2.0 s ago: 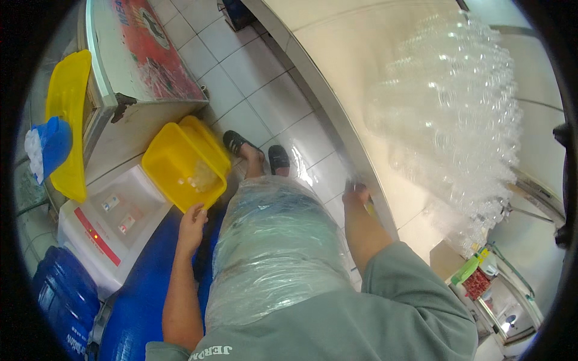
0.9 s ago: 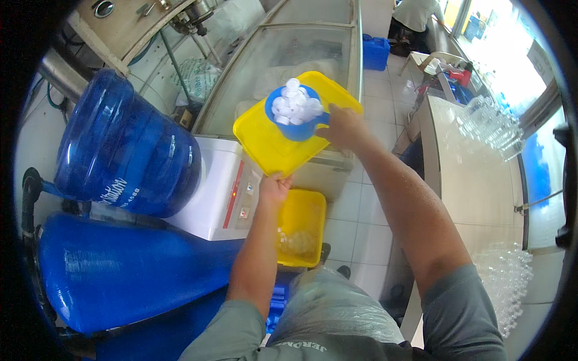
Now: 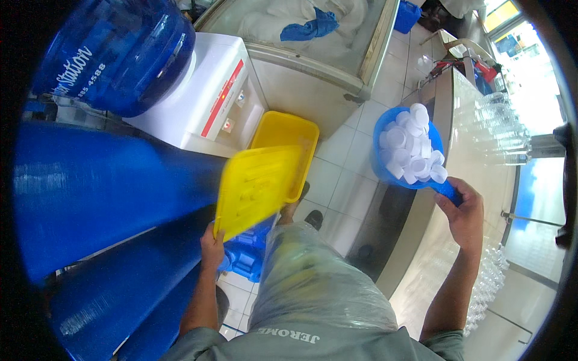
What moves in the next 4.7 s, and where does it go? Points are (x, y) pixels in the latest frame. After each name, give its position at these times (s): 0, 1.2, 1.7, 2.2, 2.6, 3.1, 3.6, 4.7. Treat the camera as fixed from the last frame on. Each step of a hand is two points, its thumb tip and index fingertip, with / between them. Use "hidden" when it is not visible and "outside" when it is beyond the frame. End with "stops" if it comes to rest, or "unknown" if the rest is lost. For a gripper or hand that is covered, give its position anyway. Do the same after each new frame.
yellow plastic lid: (256, 190) (282, 157) (357, 133) (357, 133) hidden hidden hidden hidden
blue scoop of white caps: (409, 149) (418, 150) (480, 183) (494, 191) (499, 174) stops
white bottle cap: hidden hidden hidden hidden hidden (458, 213) (513, 139) (508, 110)
left hand: (224, 232)/(225, 223) (268, 193)/(257, 189) (376, 139)/(378, 131) (466, 193)/(483, 181) (471, 175)/(491, 182) (491, 142)/(508, 136) (488, 118)/(491, 114) (485, 115)/(491, 118)
right hand: (440, 196)/(445, 185) (423, 205)/(430, 200) (457, 211)/(459, 216) (477, 210)/(479, 223) (483, 208)/(478, 215) (456, 219)/(456, 220) (507, 143)/(508, 146) (499, 110)/(502, 116)

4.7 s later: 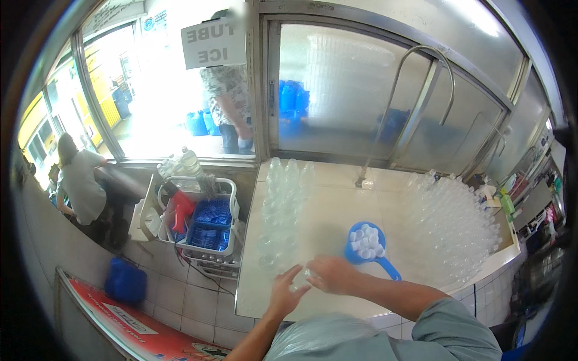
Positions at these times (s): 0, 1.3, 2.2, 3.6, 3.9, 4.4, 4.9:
clear water bottle: (302, 279) (288, 266) (288, 266) (288, 266) (288, 266) (288, 266) (263, 271)
clear water bottle: (269, 260) (269, 260) (274, 297) (252, 313) (239, 308) stops
white bottle cap: (308, 272) (287, 262) (287, 262) (287, 262) (287, 262) (287, 262) (256, 260)
white bottle cap: hidden (320, 284) (246, 316) (247, 308) (228, 306) (234, 305) (234, 305)
white bottle cap: hidden hidden hidden hidden hidden (366, 232) (293, 240)
left hand: (305, 284)/(299, 267) (281, 272)/(260, 253) (291, 300)/(280, 280) (265, 312)/(241, 306) (251, 311)/(230, 308) (295, 281)/(271, 263) (272, 275)/(250, 253)
right hand: (308, 281)/(310, 270) (331, 264)/(332, 273) (284, 295)/(279, 286) (273, 300)/(272, 286) (361, 244)/(361, 233) (366, 236)/(367, 227) (297, 246)/(293, 234)

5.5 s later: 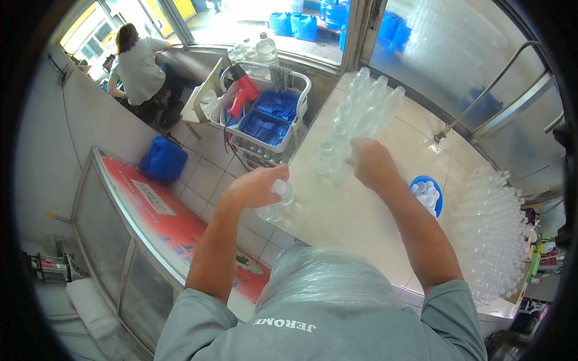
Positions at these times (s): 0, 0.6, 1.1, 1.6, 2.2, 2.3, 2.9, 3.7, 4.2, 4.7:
clear water bottle: (343, 164) (351, 179) (363, 237) (363, 219) (285, 197) (284, 198) (291, 177) stops
clear water bottle: hidden hidden hidden hidden (312, 173) (312, 173) (312, 173) (339, 163) (351, 205) (348, 209)
white bottle cap: (366, 166) (375, 173) (398, 239) (349, 219) (283, 190) (283, 190) (288, 164) stops
white bottle cap: hidden hidden hidden hidden hidden hidden hidden (424, 204) (416, 201) (403, 206)
left hand: (278, 197)/(281, 180) (322, 192)/(316, 176) (342, 207)/(356, 223) (323, 221)/(324, 212) (288, 207)/(274, 180) (290, 207)/(276, 178) (299, 187)/(284, 152) (342, 187)/(349, 178) (357, 214)/(358, 187) (354, 214)/(363, 191)
right hand: (350, 161)/(355, 153) (373, 180)/(380, 165) (389, 258)/(400, 232) (406, 195)/(404, 215) (306, 186)/(319, 175) (302, 183)/(314, 172) (364, 180)/(369, 161) (427, 208)/(429, 200) (415, 205)/(422, 196) (359, 216)/(352, 204)

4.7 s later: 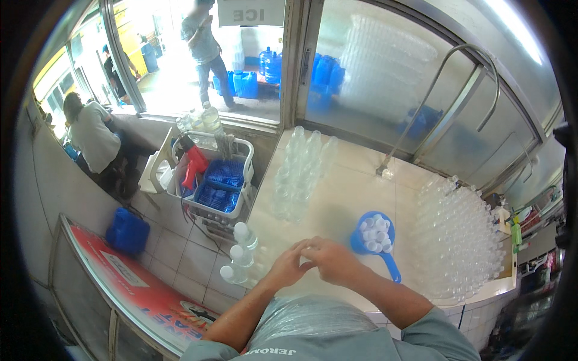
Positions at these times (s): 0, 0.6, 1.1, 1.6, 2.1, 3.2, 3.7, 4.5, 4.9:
clear water bottle: (305, 258) (318, 261) (336, 269) (294, 220) (245, 214) (254, 216) stops
clear water bottle: hidden hidden hidden hidden hidden hidden hidden (273, 206) (298, 258)
white bottle cap: (357, 243) (336, 254) (376, 264) (304, 234) (243, 205) (248, 204) stops
left hand: (312, 261)/(315, 240) (303, 251)/(306, 244) (309, 247)/(318, 257) (257, 230)/(254, 215) (220, 224)/(232, 222) (293, 267)/(291, 252) (279, 243)/(268, 226) (275, 205)/(260, 195) (297, 261)/(296, 244)
right hand: (315, 263)/(306, 254) (333, 261)/(338, 252) (371, 257)/(380, 254) (327, 197)/(336, 203) (241, 210)/(250, 203) (379, 242)/(381, 231) (383, 241)/(383, 231) (373, 237)/(379, 226) (318, 265)/(313, 253)

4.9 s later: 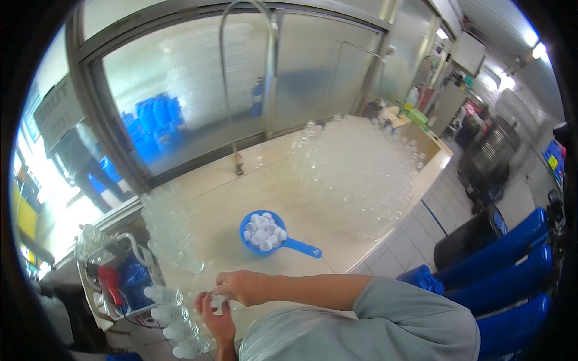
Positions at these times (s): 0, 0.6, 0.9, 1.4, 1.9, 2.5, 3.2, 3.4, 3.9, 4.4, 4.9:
clear water bottle: (215, 305) (225, 307) (242, 290) (213, 273) (144, 267) (152, 279) stops
clear water bottle: hidden hidden hidden hidden (188, 264) (188, 264) (238, 289) (238, 291) (235, 293) (230, 274) (142, 257)
white bottle cap: (218, 297) (226, 304) (264, 268) (209, 262) (131, 257) (143, 275) stops
white bottle cap: hidden hidden hidden hidden hidden hidden (240, 280) (237, 287) (230, 291) (243, 249) (103, 251)
left hand: (223, 304)/(210, 292) (228, 307)/(221, 292) (217, 292)/(234, 292) (230, 275)/(206, 255) (142, 256)/(131, 249) (175, 256)/(158, 243) (245, 289)/(232, 278) (248, 290)/(234, 277) (241, 289)/(232, 275) (212, 282)/(213, 278) (130, 250)/(123, 239)
right hand: (233, 299)/(220, 293) (233, 310)/(230, 297) (250, 270)/(257, 260) (223, 259)/(228, 247) (278, 243)/(273, 233) (271, 249)/(264, 241) (242, 282)/(239, 273) (245, 290)/(237, 283) (238, 292)/(238, 281) (242, 240)/(255, 241) (249, 232)/(247, 214)

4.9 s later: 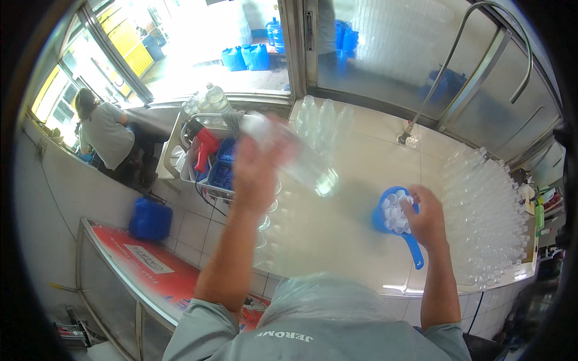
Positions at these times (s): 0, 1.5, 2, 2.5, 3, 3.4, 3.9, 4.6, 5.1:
clear water bottle: (294, 158) (275, 159) stops
clear water bottle: hidden (305, 167) (335, 251) (337, 250) (351, 257) (350, 234) (262, 108) (282, 142) (281, 143)
clear water bottle: hidden hidden hidden hidden hidden hidden (316, 165) (316, 165) (320, 186)
white bottle cap: (253, 125) (269, 147) stops
white bottle cap: hidden (407, 216) (381, 231) (347, 247) (389, 255) (358, 226) (222, 93) (274, 127) (275, 130)
white bottle cap: hidden hidden hidden hidden hidden hidden hidden (405, 217) (376, 219)
left hand: (284, 143)/(279, 126) (310, 183)/(309, 176) (344, 254)/(346, 229) (332, 241)/(333, 224) (321, 230)/(334, 245) (344, 242)/(339, 217) (243, 97)/(234, 89) (283, 132)/(275, 118) (329, 195)/(319, 180)
right hand: (399, 207)/(408, 190) (400, 219)/(408, 214) (344, 253)/(339, 245) (343, 253)/(350, 242) (381, 250)/(393, 245) (357, 224)/(373, 224) (394, 227)/(400, 214) (404, 225)/(407, 214) (374, 227)/(376, 212)

